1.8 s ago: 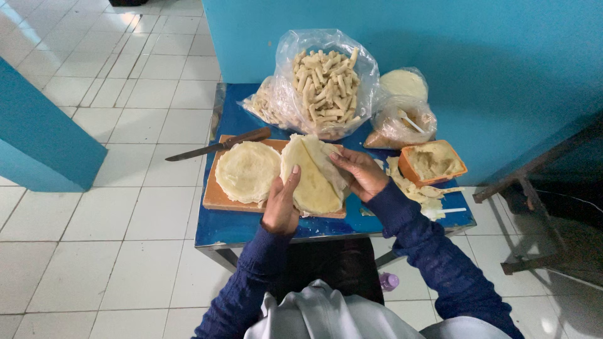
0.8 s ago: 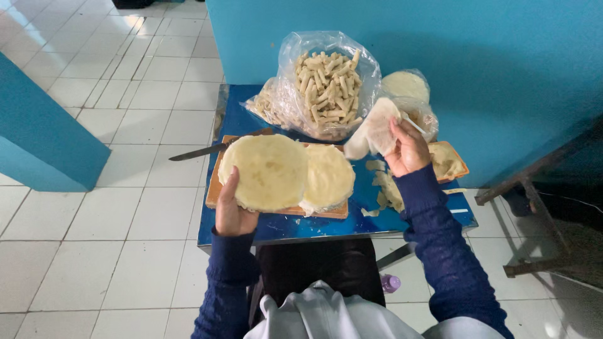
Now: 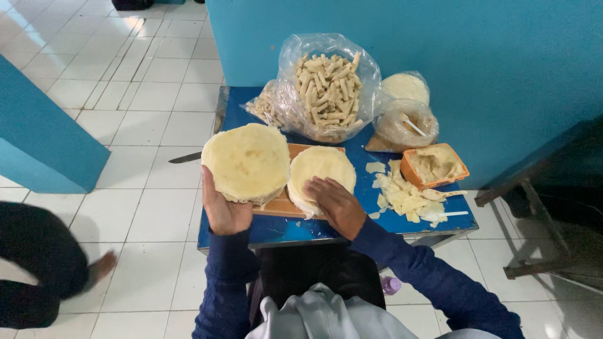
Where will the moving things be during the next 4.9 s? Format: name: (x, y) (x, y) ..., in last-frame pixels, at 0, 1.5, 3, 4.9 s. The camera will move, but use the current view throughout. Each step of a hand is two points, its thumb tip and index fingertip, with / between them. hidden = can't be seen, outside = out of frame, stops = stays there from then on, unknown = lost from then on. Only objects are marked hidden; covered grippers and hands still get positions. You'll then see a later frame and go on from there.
stack of round pastry wrappers: (246, 164) (311, 168) (257, 201) (324, 152)
thin round pastry wrapper: hidden (312, 168) (357, 125) (310, 169)
left hand: (201, 168)/(222, 144) (311, 193)/(309, 160) (237, 202)/(245, 184) (274, 221)/(271, 217)
right hand: (318, 203)/(308, 187) (325, 192)/(326, 190) (348, 109)/(338, 106) (332, 131)/(316, 128)

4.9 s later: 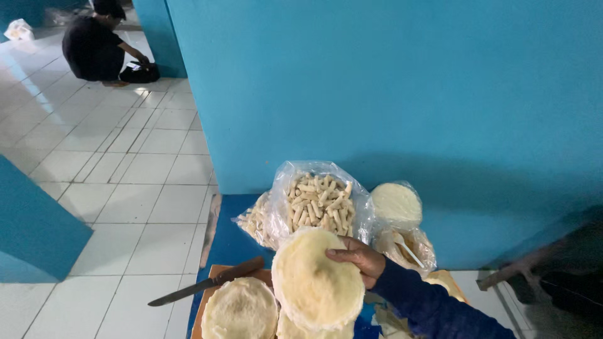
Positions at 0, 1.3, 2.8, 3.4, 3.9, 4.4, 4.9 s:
stack of round pastry wrappers: (318, 278) (302, 304) (327, 319) (326, 321) (325, 321) (326, 324) (320, 329)
left hand: (263, 336)/(260, 329) (286, 318)/(297, 298) outside/(320, 314) outside/(319, 321) outside/(316, 319) outside/(318, 324) outside/(313, 320)
right hand: (326, 256)/(309, 247) (309, 336)/(308, 325) outside outside outside/(330, 338) outside (347, 321)/(344, 324)

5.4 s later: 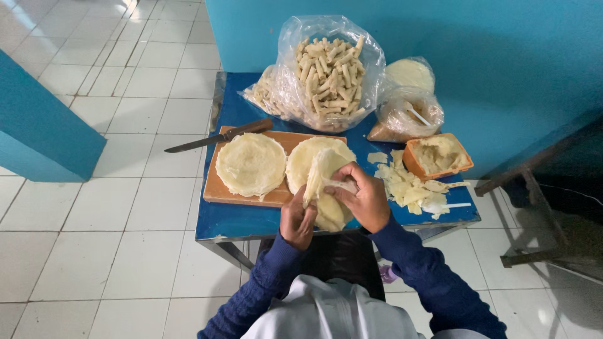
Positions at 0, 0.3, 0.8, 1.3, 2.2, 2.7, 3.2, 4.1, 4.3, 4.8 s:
stack of round pastry wrappers: (325, 188) (319, 189) (315, 190) (261, 181) (279, 149) (310, 156) (314, 158) (319, 168) (324, 164) (326, 165)
thin round pastry wrapper: (334, 176) (340, 178) (345, 182) (376, 162) (313, 161) stops
torn thin pastry wrapper: hidden hidden hidden hidden hidden (317, 154) (321, 158) (341, 162) stops
left hand: (310, 203)/(316, 184) (298, 202)/(311, 177) (295, 182)/(300, 166) (228, 183)/(241, 163) (253, 168)/(262, 145) (309, 171)/(298, 147) (308, 168)/(299, 147) (311, 168)/(310, 148) (320, 167)/(317, 147) (314, 167)/(315, 147)
right hand: (327, 189)/(338, 178) (344, 168)/(346, 172) (358, 169)/(350, 170) (404, 151)/(394, 143) (327, 193)/(321, 174) (328, 158)/(332, 157) (333, 166)/(330, 164) (356, 151)/(352, 152) (347, 157)/(345, 160) (363, 151)/(357, 153)

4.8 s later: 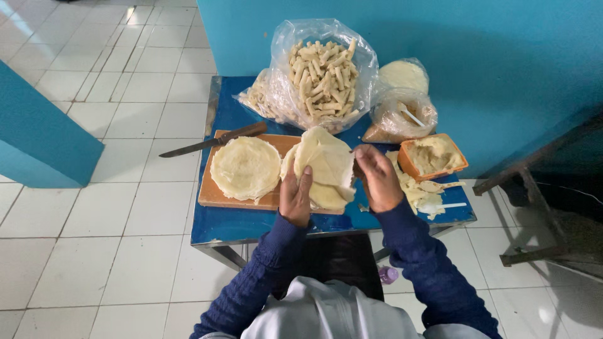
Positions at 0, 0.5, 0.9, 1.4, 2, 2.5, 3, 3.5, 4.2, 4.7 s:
stack of round pastry wrappers: (321, 168) (324, 160) (325, 165) (321, 166) (317, 168) (305, 167) (235, 157) (231, 158) (301, 163) (266, 165)
torn thin pastry wrapper: (333, 163) (336, 156) (343, 161) (345, 168) (351, 165) (352, 170) (381, 154) (318, 173) (322, 173) (325, 173)
torn piece of pastry wrapper: hidden hidden hidden hidden hidden hidden (241, 153) (236, 154) (307, 146) (367, 164)
left hand: (309, 169)/(310, 150) (325, 173)/(317, 154) (319, 171)/(314, 158) (309, 163)/(300, 157) (305, 164)/(294, 154) (290, 159)/(281, 149) (210, 154)/(204, 141) (203, 159)/(199, 144) (286, 166)/(285, 142) (235, 162)/(246, 143)
right hand: (358, 152)/(352, 154) (327, 168)/(342, 159) (346, 158)/(343, 151) (364, 156)/(359, 155) (351, 157)/(351, 147) (365, 162)/(357, 159) (395, 147)/(386, 137) (324, 203)/(310, 175) (327, 156)/(323, 148) (378, 146)/(364, 143)

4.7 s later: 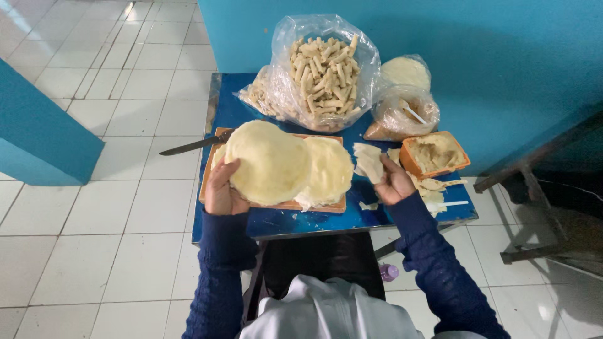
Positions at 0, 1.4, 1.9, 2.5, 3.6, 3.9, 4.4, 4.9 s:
stack of round pastry wrappers: (267, 163) (253, 152) (284, 151) (313, 148) (321, 159) (321, 160) (323, 169) (313, 179)
torn piece of pastry wrapper: (368, 162) (318, 170) (326, 174) hidden hidden hidden hidden hidden
thin round pastry wrapper: hidden hidden hidden (314, 147) (322, 158) (325, 163) (333, 150) (338, 162)
left hand: (236, 160)/(247, 141) (223, 157)/(240, 137) (246, 154)/(269, 136) (278, 153)/(305, 137) (317, 182)/(317, 149) (317, 184)/(315, 148) (310, 185)/(317, 152) (289, 175)/(301, 154)
right hand: (380, 143)/(365, 141) (340, 200)/(328, 169) (338, 172)/(330, 153) (313, 183)/(317, 170) (323, 175)/(325, 170) (336, 160)/(341, 156) (329, 153)/(333, 147) (354, 150)/(345, 146)

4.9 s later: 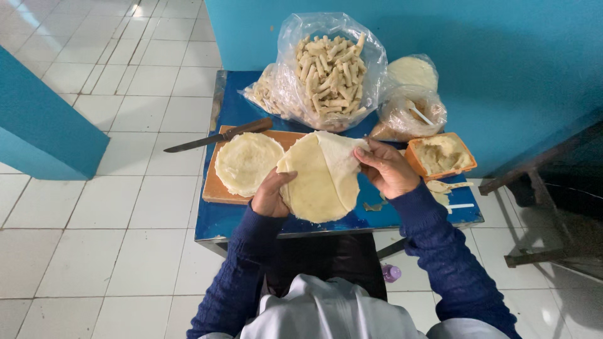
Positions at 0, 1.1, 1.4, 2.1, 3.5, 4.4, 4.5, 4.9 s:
stack of round pastry wrappers: (317, 179) (223, 170) (227, 169) (275, 154) (315, 156) (292, 164) (283, 167) (211, 162)
thin round pastry wrapper: (342, 162) (319, 164) (322, 169) stops
thin round pastry wrapper: hidden hidden hidden hidden (320, 160) (352, 160) (359, 159) (339, 124)
left hand: (293, 174)/(304, 153) (189, 178)/(201, 155) (194, 177)/(205, 156) (242, 159)/(257, 141) (311, 170)/(313, 149) (267, 171)/(275, 152) (254, 176)/(262, 157) (186, 180)/(189, 154)
right hand: (359, 150)/(349, 146) (328, 166)/(319, 162) (324, 198)/(314, 178) (314, 194)/(316, 157) (333, 161)/(327, 164) (388, 154)/(378, 144) (401, 149)/(390, 139) (340, 148)/(332, 139)

